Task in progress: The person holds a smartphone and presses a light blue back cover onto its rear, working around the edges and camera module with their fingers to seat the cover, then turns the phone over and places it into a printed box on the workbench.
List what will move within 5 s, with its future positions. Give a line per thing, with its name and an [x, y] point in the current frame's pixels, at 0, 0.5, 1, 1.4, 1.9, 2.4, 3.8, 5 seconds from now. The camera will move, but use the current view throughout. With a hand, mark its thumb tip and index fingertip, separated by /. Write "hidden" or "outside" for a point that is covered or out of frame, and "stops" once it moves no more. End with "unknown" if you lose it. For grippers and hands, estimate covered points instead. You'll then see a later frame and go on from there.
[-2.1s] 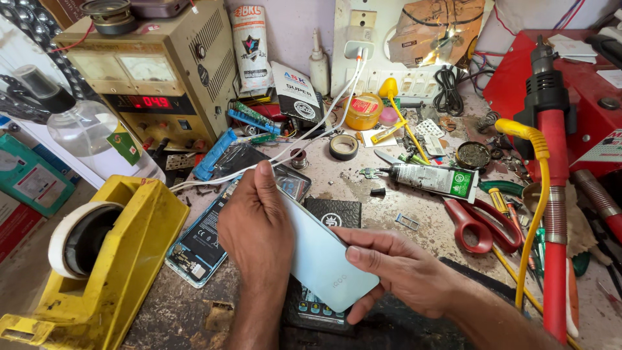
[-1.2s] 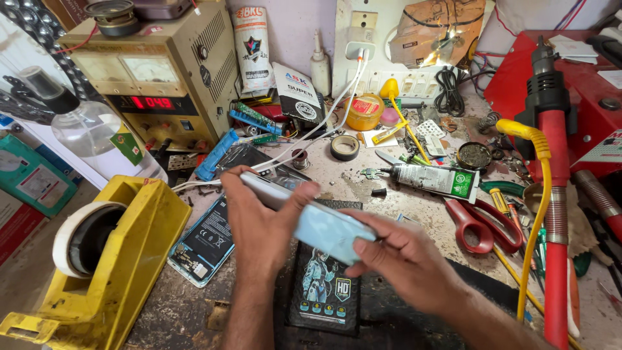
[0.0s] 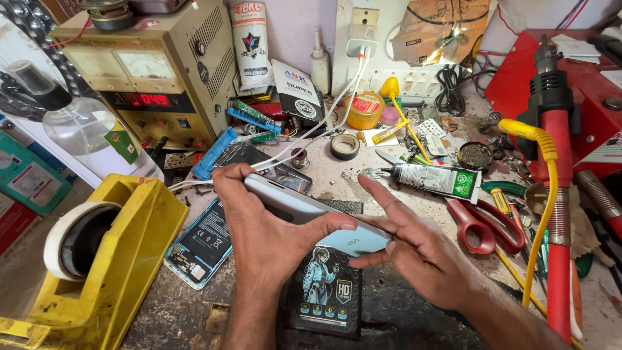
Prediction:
left hand: [351, 219]/[246, 167] [355, 220]/[247, 170] [353, 218]/[246, 169] [351, 215]/[248, 168] [350, 211]/[251, 170] [351, 212]/[253, 171] [322, 191]/[264, 172] [343, 202]/[267, 168]
right hand: [391, 245]/[367, 181] [389, 240]/[369, 181] [392, 242]/[377, 173] [389, 240]/[372, 176] [395, 213]/[369, 176] [383, 224]/[356, 187] [384, 247]/[356, 190] [369, 240]/[358, 195]

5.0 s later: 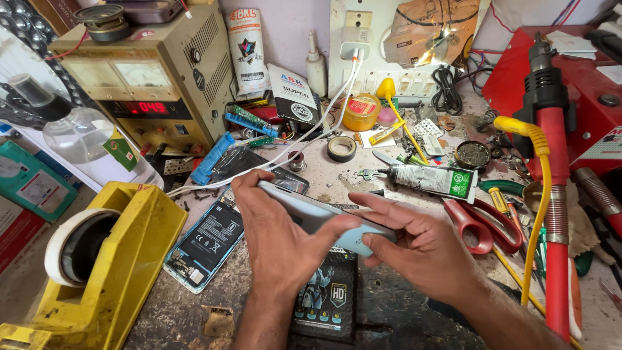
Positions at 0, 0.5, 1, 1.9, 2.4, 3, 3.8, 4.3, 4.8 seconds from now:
light blue smartphone: [326, 217] [330, 223] [332, 215] [290, 218] [296, 220] [294, 216] [321, 222] [355, 244] [363, 256]
left hand: [340, 204]/[264, 172] [272, 178]/[281, 184] [259, 178]/[283, 185] [269, 213]/[253, 151] [278, 212]/[298, 175] [280, 215]/[268, 157] [237, 204]/[324, 165] [265, 205]/[384, 204] [281, 213]/[384, 219]
right hand: [368, 241]/[356, 197] [373, 238]/[361, 194] [388, 209]/[373, 200] [340, 266]/[322, 238] [347, 247]/[329, 233] [349, 245]/[329, 232] [324, 317]/[356, 176] [327, 318]/[369, 162] [337, 271]/[370, 176]

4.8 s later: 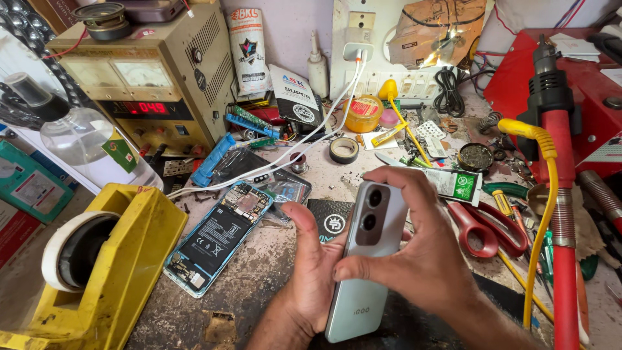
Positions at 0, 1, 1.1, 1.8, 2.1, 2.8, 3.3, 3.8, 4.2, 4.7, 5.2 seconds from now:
light blue smartphone: [365, 260] [375, 275] [373, 275] [358, 268] [367, 273] [361, 268] [361, 269] [364, 271] [372, 275] [374, 277] [375, 278]
left hand: [283, 216]/[386, 222] [371, 294]/[414, 256] [370, 294]/[415, 260] [338, 274]/[393, 246] [350, 285]/[404, 237] [345, 277]/[397, 247] [342, 270]/[396, 243] [345, 276]/[396, 252] [355, 281]/[404, 255] [360, 289]/[393, 258] [367, 306]/[400, 242]
right hand: [340, 274]/[374, 178] [411, 198]/[400, 187] [404, 204]/[396, 188] [394, 229]/[385, 186] [410, 200]/[392, 188] [394, 222]/[383, 188] [396, 206]/[381, 188] [379, 237]/[375, 195] [388, 216]/[382, 201] [364, 231]/[367, 197] [386, 210]/[376, 199]

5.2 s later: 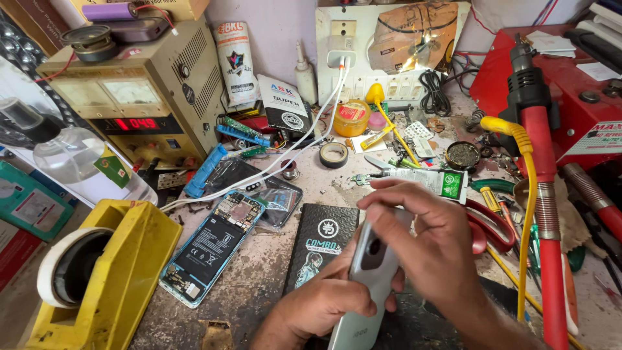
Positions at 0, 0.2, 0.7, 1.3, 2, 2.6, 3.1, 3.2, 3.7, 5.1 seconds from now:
light blue smartphone: [369, 280] [362, 273] [354, 258] [316, 243] [301, 240] [302, 240] [308, 242] [307, 241] [310, 244] [352, 255]
left hand: [362, 308]/[394, 242] [356, 294]/[400, 237] [323, 218]/[369, 216] [279, 209]/[297, 158] [282, 237]/[268, 155] [289, 240]/[272, 155] [289, 239]/[278, 154] [296, 240]/[281, 155] [301, 241]/[282, 158] [344, 247]/[349, 215]
right hand: [377, 212]/[366, 201] [407, 181]/[387, 176] [325, 219]/[331, 140] outside/[296, 317] [325, 329]/[323, 210] [318, 314]/[330, 221] [328, 307]/[319, 235] [325, 285]/[321, 230] [313, 300]/[325, 221] [362, 212]/[360, 172]

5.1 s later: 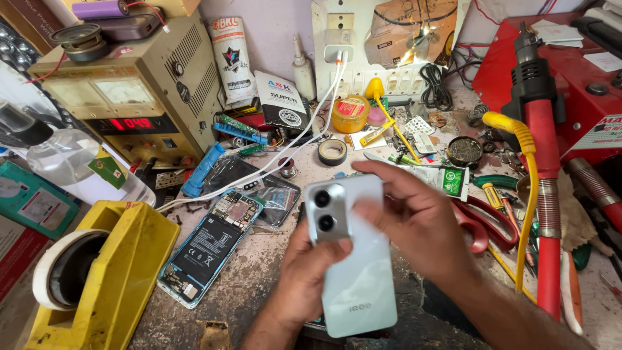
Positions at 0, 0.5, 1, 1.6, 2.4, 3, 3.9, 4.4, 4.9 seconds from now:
light blue smartphone: [352, 254] [367, 264] [338, 248] [348, 264] [345, 258] [374, 275] [341, 213] [354, 209] [358, 218]
left hand: [343, 245]/[348, 213] [359, 250]/[362, 210] [324, 212]/[338, 192] [343, 222]/[353, 197] [349, 228]/[340, 198] [381, 249]/[368, 213] [279, 147]/[315, 159] [311, 172]/[323, 145] [301, 167]/[320, 154]
right hand: [361, 210]/[359, 169] [375, 187]/[368, 177] [364, 241]/[353, 159] [372, 199]/[364, 182] [378, 193]/[372, 192] [367, 207]/[408, 211] [349, 237]/[332, 207] [363, 230]/[350, 209] [368, 233]/[351, 212]

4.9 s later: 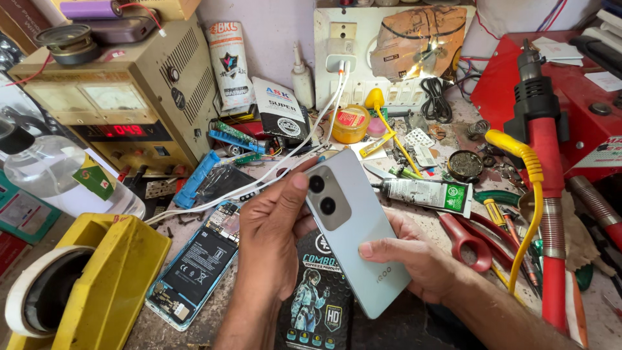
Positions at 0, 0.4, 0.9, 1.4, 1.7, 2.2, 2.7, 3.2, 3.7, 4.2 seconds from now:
light blue smartphone: [357, 231] [363, 222] [372, 213] [373, 205] [369, 201] [368, 191] [373, 183] [310, 200] [321, 216] [355, 235]
left hand: [300, 179]/[319, 165] [344, 212]/[326, 153] [370, 246]/[334, 161] [373, 273]/[340, 175] [381, 273]/[336, 178] [393, 264]/[348, 199] [359, 247]/[323, 168] [265, 201]/[330, 176] [274, 204]/[341, 185] [353, 240]/[367, 210]
right hand: [367, 247]/[348, 223] [373, 236]/[355, 219] [380, 222]/[361, 200] [379, 215]/[362, 194] [373, 213]/[363, 189] [369, 209]/[366, 184] [364, 208]/[370, 180] [381, 207]/[379, 192] [377, 207]/[365, 210] [371, 224]/[381, 154]

